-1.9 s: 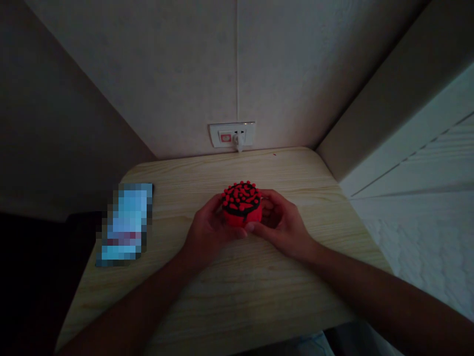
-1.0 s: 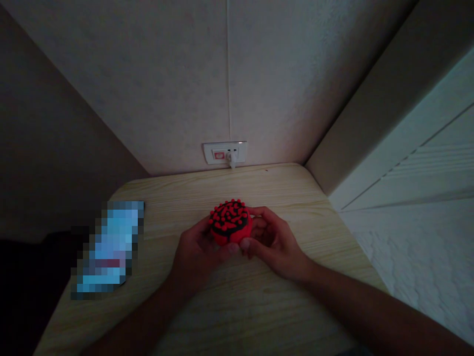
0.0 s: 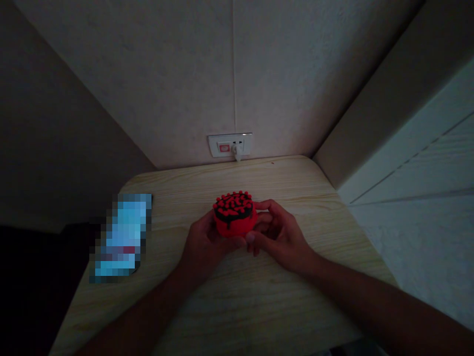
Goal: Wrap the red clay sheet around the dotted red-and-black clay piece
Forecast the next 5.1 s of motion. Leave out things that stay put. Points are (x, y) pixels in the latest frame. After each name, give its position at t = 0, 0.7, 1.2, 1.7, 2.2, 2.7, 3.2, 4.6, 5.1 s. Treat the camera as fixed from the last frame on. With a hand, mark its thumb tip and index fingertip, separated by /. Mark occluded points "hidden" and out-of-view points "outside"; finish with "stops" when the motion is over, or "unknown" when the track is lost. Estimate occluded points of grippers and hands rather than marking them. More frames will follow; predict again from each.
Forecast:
left hand: (250, 240)/(238, 213) (248, 238)/(230, 205) (250, 239)/(240, 211) (249, 242)/(240, 213) (248, 237)/(241, 216) (243, 233)/(241, 211) (244, 236)/(232, 208) (248, 238)/(237, 212) (250, 244)/(240, 209)
right hand: (245, 242)/(252, 212) (244, 239)/(245, 203) (243, 246)/(255, 219) (247, 239)/(255, 218) (246, 240)/(255, 221) (244, 245)/(257, 222) (245, 250)/(257, 223) (246, 245)/(258, 223) (245, 243)/(258, 216)

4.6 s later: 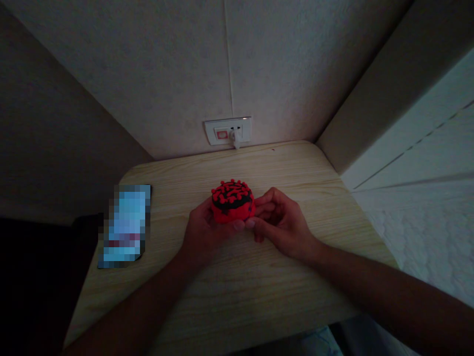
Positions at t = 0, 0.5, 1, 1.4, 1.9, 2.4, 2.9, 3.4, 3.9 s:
red-and-black dotted clay piece: (233, 202) (235, 202) (236, 203) (237, 204) (238, 204) (237, 203) (235, 206) (237, 211) (237, 211)
left hand: (247, 225)/(236, 200) (250, 231)/(239, 197) (245, 231)/(228, 194) (252, 234)/(230, 195) (252, 232)/(237, 197) (247, 226)/(231, 193) (245, 228)/(234, 199) (241, 236)/(234, 199) (238, 243)/(235, 197)
right hand: (245, 231)/(258, 210) (244, 229)/(258, 203) (244, 234)/(243, 197) (243, 236)/(245, 201) (244, 231)/(252, 203) (246, 229)/(257, 206) (248, 222)/(258, 208) (257, 212)/(251, 202) (264, 199)/(252, 198)

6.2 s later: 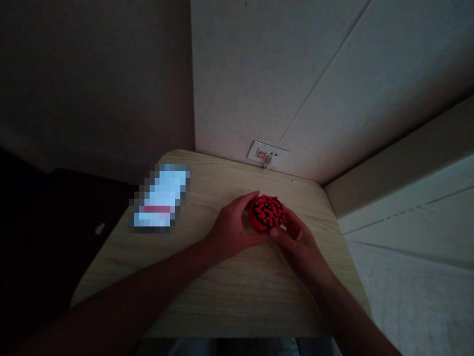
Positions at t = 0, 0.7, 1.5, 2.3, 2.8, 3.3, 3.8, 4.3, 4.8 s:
red-and-black dotted clay piece: (266, 214) (233, 206) (235, 214) stops
left hand: (273, 238)/(262, 193) (218, 180)/(250, 181) (224, 186)/(251, 189) (231, 190)/(247, 195) (235, 193)/(245, 197) (234, 192)/(244, 196) (235, 193)/(244, 197) (227, 190)/(249, 194) (224, 189)/(245, 194)
right hand: (271, 231)/(273, 204) (234, 224)/(241, 197) (232, 235)/(233, 181) (231, 237)/(225, 186) (232, 235)/(225, 188) (235, 236)/(227, 189) (235, 235)/(228, 200) (235, 235)/(230, 196) (236, 234)/(227, 195)

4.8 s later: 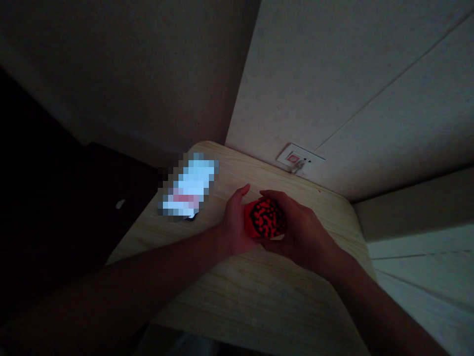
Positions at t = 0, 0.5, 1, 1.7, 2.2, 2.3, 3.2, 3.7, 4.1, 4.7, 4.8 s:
left hand: (252, 189)/(276, 198) (253, 189)/(276, 199) (258, 190)/(280, 197) (263, 195)/(273, 201) stops
right hand: (262, 238)/(260, 197) (260, 239)/(259, 198) (260, 241)/(259, 202) (260, 240)/(259, 209) (259, 241)/(259, 205) (259, 240)/(260, 202) (259, 242)/(261, 209) stops

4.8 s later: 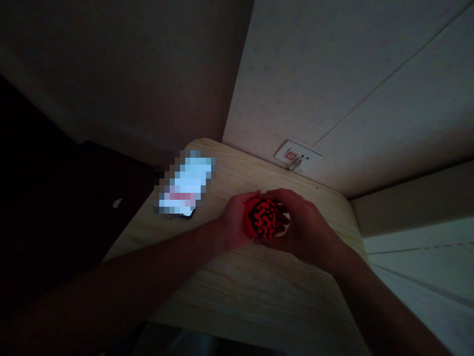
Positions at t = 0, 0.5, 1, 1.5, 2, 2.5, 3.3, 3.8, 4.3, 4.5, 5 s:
red-and-black dotted clay piece: (262, 218) (261, 217) (261, 217) (264, 217) (263, 215) (269, 215) (299, 203) (304, 205) (301, 207) stops
left hand: (263, 193)/(276, 198) (259, 194)/(272, 198) (259, 193)/(270, 200) (260, 190)/(276, 200) (262, 192)/(277, 196) (263, 193)/(286, 197) (291, 220)/(287, 190) (298, 224)/(289, 196) (293, 218)/(283, 200) (293, 217)/(280, 201) (297, 220)/(282, 202)
right hand: (258, 238)/(261, 204) (258, 236)/(259, 208) (257, 236)/(259, 208) (262, 236)/(263, 207) (261, 235)/(261, 193) (263, 241)/(272, 185) (290, 228)/(307, 183) (297, 227)/(306, 186) (296, 227)/(304, 188) (296, 227)/(303, 187) (294, 231)/(302, 188)

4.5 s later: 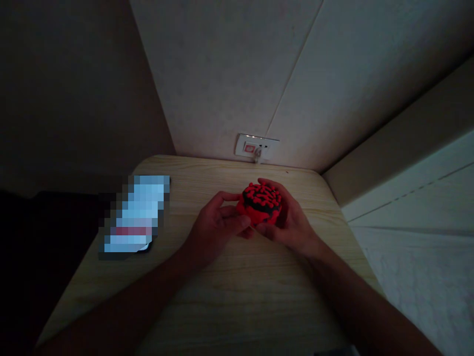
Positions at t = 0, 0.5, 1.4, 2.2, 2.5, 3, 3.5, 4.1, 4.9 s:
left hand: (253, 218)/(242, 202) (256, 220)/(243, 203) (259, 227)/(241, 203) (254, 215)/(240, 202) stops
right hand: (254, 229)/(260, 180) (254, 234)/(260, 181) (256, 243)/(259, 183) (251, 228)/(265, 182) (255, 229)/(263, 182) (252, 230)/(264, 184) (252, 227)/(266, 184) (253, 235)/(266, 182) (252, 232)/(268, 180)

